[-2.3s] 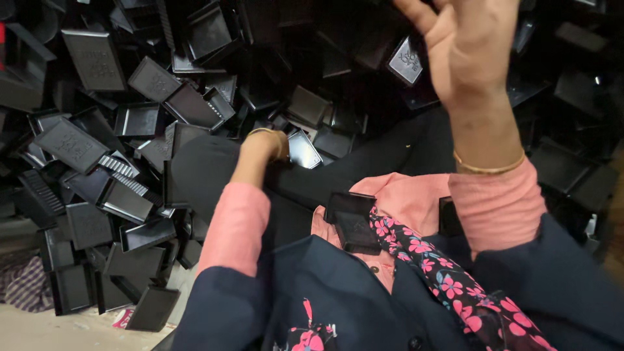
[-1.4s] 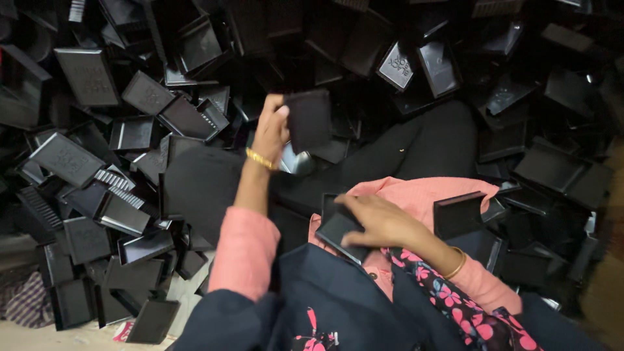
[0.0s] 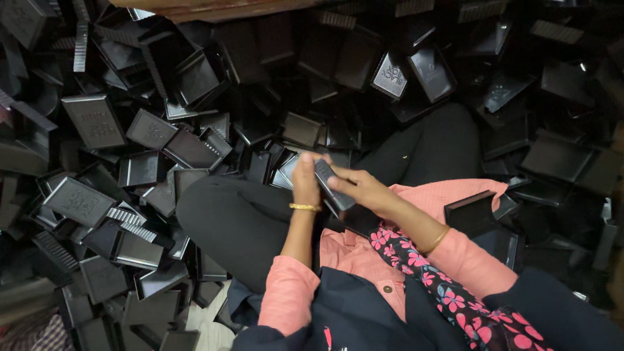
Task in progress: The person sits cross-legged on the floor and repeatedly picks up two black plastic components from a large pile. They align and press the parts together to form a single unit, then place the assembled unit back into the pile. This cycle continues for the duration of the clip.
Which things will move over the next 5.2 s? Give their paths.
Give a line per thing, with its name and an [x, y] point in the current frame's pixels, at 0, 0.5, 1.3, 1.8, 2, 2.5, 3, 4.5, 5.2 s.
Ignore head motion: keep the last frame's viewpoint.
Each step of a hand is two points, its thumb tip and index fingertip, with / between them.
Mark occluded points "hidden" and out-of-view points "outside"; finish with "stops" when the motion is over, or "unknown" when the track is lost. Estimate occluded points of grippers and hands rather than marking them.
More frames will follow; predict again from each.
black plastic case tray: hidden hidden [302, 134] [354, 190] [352, 193] [368, 175] [373, 156] hidden hidden
black plastic case lid: hidden hidden hidden hidden hidden [485, 35] [465, 156] hidden hidden
black plastic case tray: [471, 214] [471, 214] [471, 214] [471, 189] [436, 191] [422, 199] [422, 199] [422, 199] [368, 190]
left hand: [305, 154]/[322, 156] [282, 152]/[302, 162] [293, 139]/[277, 119] [325, 157]/[353, 153] [321, 162]/[353, 153] [333, 140]/[371, 126] [338, 122]/[376, 111] outside [348, 187]/[356, 151]
right hand: [330, 183]/[322, 169] [331, 202]/[342, 179] [354, 215]/[343, 174] [460, 207]/[477, 164] [430, 204]/[441, 158] [473, 53]/[479, 51] [436, 184]/[466, 152] [444, 87]/[478, 56] [492, 133]/[483, 118]

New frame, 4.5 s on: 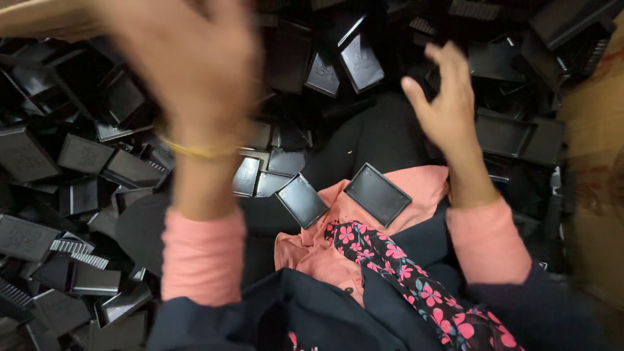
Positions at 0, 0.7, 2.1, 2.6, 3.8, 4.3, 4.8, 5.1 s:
black plastic case tray: [377, 194] [339, 188] [343, 198] [304, 27] hidden hidden hidden hidden
black plastic case lid: hidden [427, 89] [351, 189] [311, 20] hidden hidden hidden hidden
black plastic case tray: hidden hidden hidden hidden [281, 168] [322, 168] [324, 173] [330, 173]
black plastic case lid: hidden hidden hidden hidden [359, 21] [344, 151] [335, 168] [336, 170]
left hand: outside [319, 186]/[323, 149] [329, 158]/[315, 163] [237, 10]/outside [249, 153]/[273, 138] [289, 142]/[314, 130] [301, 146]/[324, 129] [309, 151]/[328, 135]
right hand: [401, 77]/[430, 43] [453, 119]/[443, 105] [372, 183]/[343, 193] [399, 163]/[413, 121] [369, 30]/[373, 15] [336, 178]/[358, 134] [329, 194]/[344, 150] [332, 191]/[344, 155]

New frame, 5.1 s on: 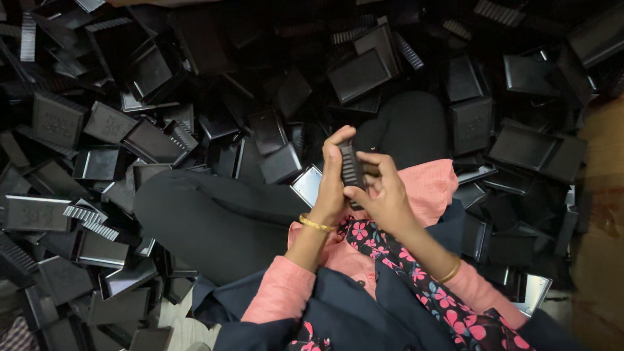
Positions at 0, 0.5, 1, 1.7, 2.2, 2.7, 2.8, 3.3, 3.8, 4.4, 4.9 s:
black plastic case lid: [353, 170] [344, 185] hidden hidden hidden hidden hidden hidden hidden hidden hidden
black plastic case tray: hidden hidden [240, 94] [294, 159] [312, 178] [298, 98] hidden hidden hidden hidden hidden
black plastic case lid: hidden hidden hidden [308, 156] [314, 171] [299, 88] hidden hidden hidden hidden hidden
black plastic case tray: hidden hidden hidden hidden hidden hidden hidden [251, 141] [286, 166] [292, 171] [297, 179]
black plastic case lid: hidden hidden hidden hidden hidden hidden [282, 138] [311, 138] [292, 161] [297, 167] [296, 172]
left hand: [330, 147]/[349, 134] [315, 152]/[313, 167] [249, 109]/[224, 93] [265, 136]/[281, 117] [291, 142]/[286, 160] [242, 139]/[234, 126] [233, 130]/[230, 119] [235, 137]/[225, 128] [243, 145]/[270, 126] [261, 147]/[285, 132] [258, 146]/[264, 153]
right hand: [346, 190]/[362, 156] [349, 200]/[356, 178] [329, 84]/[317, 63] [308, 182]/[315, 143] [329, 179]/[323, 174] [338, 103]/[327, 89] [358, 45]/[331, 27] [316, 162]/[327, 141] [304, 193]/[303, 151] [309, 188]/[303, 157] [308, 182]/[326, 169]

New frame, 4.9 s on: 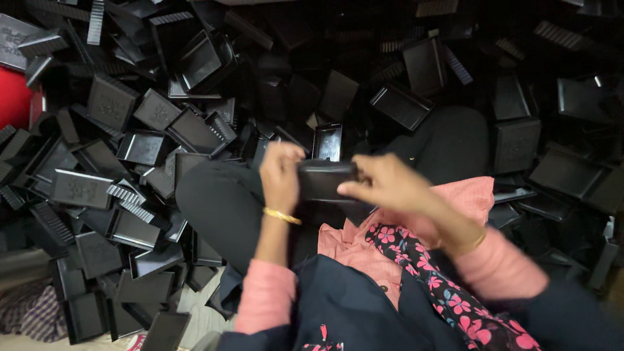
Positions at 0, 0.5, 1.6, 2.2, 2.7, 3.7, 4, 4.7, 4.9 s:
black plastic case tray: [200, 60] [198, 70] [333, 167] [344, 189] [360, 60] hidden hidden hidden hidden
black plastic case lid: [401, 105] [396, 98] [343, 163] [344, 182] [357, 56] hidden hidden hidden hidden
black plastic case tray: hidden hidden hidden hidden hidden [301, 158] [307, 161] [329, 175] outside
black plastic case lid: hidden hidden hidden hidden hidden [326, 131] [315, 155] [331, 168] outside
left hand: [291, 147]/[295, 153] [232, 83]/[227, 71] [304, 140]/[326, 123] [312, 141]/[324, 148] [302, 115]/[307, 114] [264, 130]/[285, 114] [265, 135]/[295, 120] [289, 131]/[308, 144] [326, 110]/[318, 111]
right hand: [338, 188]/[356, 176] [369, 113]/[379, 64] [347, 186]/[353, 149] [354, 187]/[340, 180] [390, 79]/[421, 88] [325, 158]/[335, 113] [313, 184]/[317, 139] [338, 185]/[348, 173] [435, 40]/[437, 61]

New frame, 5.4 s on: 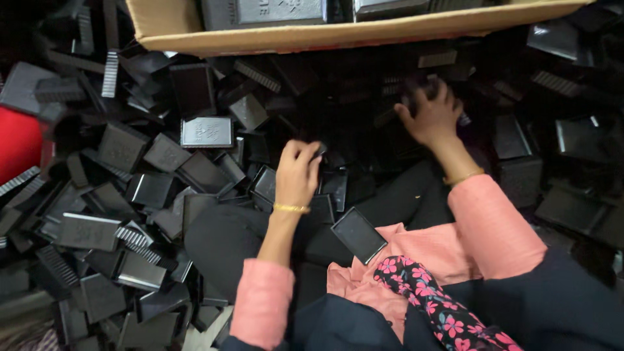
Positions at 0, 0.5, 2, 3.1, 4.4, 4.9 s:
black plastic case tray: [314, 151] [308, 182] [323, 213] hidden hidden hidden
black plastic case lid: [423, 96] [356, 170] [326, 206] hidden hidden hidden
black plastic case tray: hidden hidden hidden [302, 167] [346, 192] [350, 202]
black plastic case lid: hidden hidden hidden [398, 107] [353, 187] [352, 198]
left hand: [316, 161]/[314, 149] [274, 174]/[296, 154] [287, 175]/[304, 190] [293, 174]/[288, 148] [312, 169]/[337, 155] [300, 175]/[328, 175]
right hand: [396, 109]/[417, 78] [346, 177]/[370, 155] [333, 228]/[342, 210] [395, 119]/[389, 101] [373, 212]/[373, 188] [367, 221]/[371, 201]

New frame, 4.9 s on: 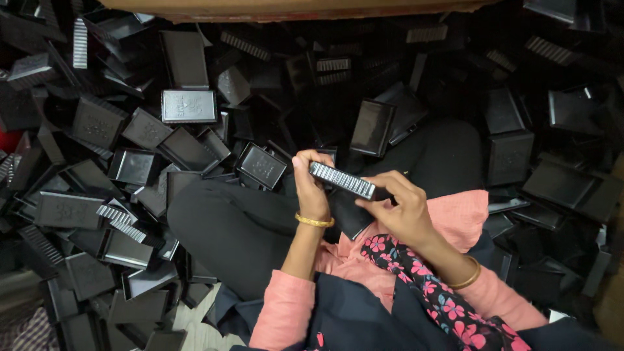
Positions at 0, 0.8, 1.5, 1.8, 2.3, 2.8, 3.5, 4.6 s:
black plastic case tray: hidden [296, 139] [340, 169] [344, 171] [332, 185] hidden hidden hidden
black plastic case lid: hidden hidden [368, 148] [350, 167] [334, 180] hidden hidden hidden
black plastic case tray: hidden hidden hidden [303, 143] [303, 143] [303, 143] [306, 136] [319, 170]
black plastic case lid: hidden hidden hidden hidden hidden hidden [415, 75] [340, 167]
left hand: [291, 155]/[320, 155] [289, 135]/[287, 121] [323, 146]/[337, 136] [326, 150]/[344, 139] [292, 150]/[307, 164] [287, 154]/[294, 134] [302, 156]/[297, 148] [299, 151]/[331, 144]
right hand: [359, 201]/[364, 181] [398, 110]/[382, 82] [358, 178]/[378, 140] [349, 188]/[363, 147] [337, 202]/[340, 181] [422, 28]/[436, 20] [406, 99]/[428, 68] [341, 193]/[343, 138]

